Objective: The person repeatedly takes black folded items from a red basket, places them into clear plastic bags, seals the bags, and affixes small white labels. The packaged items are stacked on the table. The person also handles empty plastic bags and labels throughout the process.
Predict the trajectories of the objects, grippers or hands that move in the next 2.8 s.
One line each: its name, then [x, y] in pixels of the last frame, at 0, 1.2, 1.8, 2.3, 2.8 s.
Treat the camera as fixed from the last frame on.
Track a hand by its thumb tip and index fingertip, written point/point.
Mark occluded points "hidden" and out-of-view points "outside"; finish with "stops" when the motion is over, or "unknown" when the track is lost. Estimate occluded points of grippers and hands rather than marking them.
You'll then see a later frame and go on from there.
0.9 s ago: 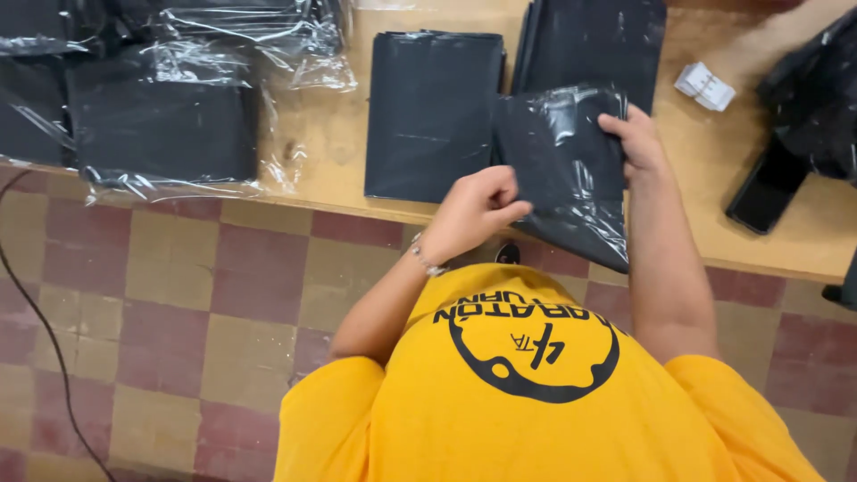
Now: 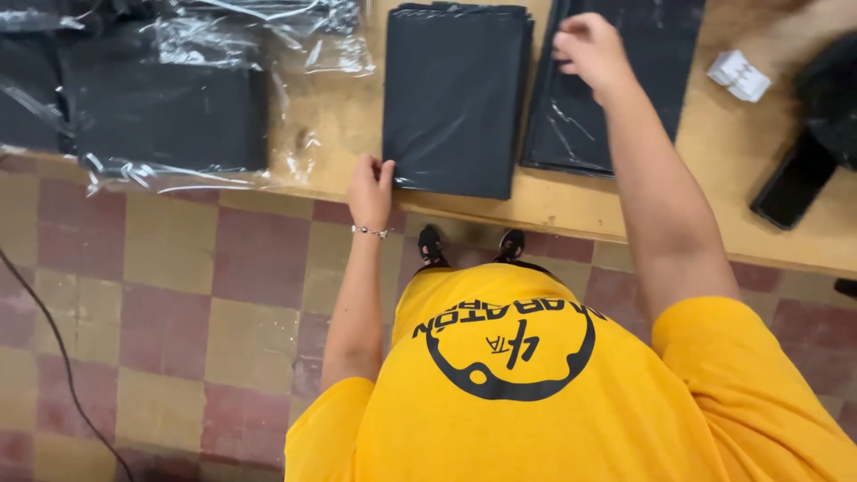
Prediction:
folded black plastic bag: [619, 80] [600, 167] [454, 105] stops
left hand: [392, 162]/[383, 170] [572, 218]/[567, 227] [421, 181]/[435, 220] [547, 187]/[525, 159] [582, 163]/[581, 172]
right hand: [559, 41]/[564, 31] [643, 124]/[645, 121] [506, 29]/[507, 14] [642, 137]/[668, 131] [644, 154]/[648, 163]

